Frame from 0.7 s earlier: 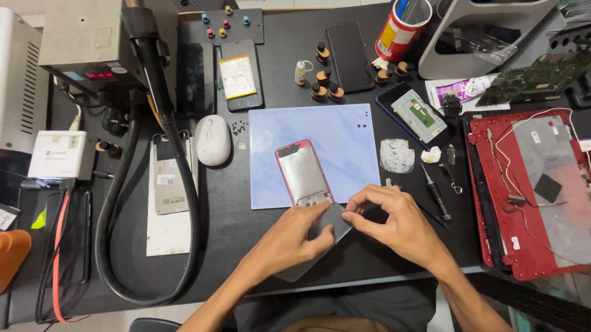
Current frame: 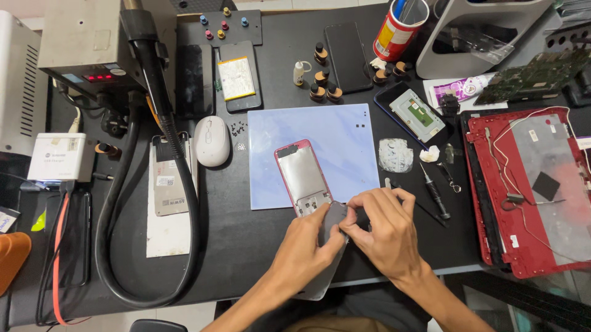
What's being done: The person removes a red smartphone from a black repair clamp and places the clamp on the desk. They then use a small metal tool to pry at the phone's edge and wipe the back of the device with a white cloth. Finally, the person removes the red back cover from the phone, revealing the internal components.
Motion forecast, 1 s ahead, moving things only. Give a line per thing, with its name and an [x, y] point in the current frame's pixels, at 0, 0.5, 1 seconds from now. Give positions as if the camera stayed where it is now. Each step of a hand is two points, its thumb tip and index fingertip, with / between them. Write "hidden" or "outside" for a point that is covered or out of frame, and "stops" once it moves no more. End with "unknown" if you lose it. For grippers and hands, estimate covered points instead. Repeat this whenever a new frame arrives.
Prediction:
left hand: [336, 231]/[331, 207] [339, 225]/[342, 214] [328, 215]/[333, 211]
right hand: [346, 215]/[354, 209] [352, 213]/[360, 205] [389, 188]/[391, 197]

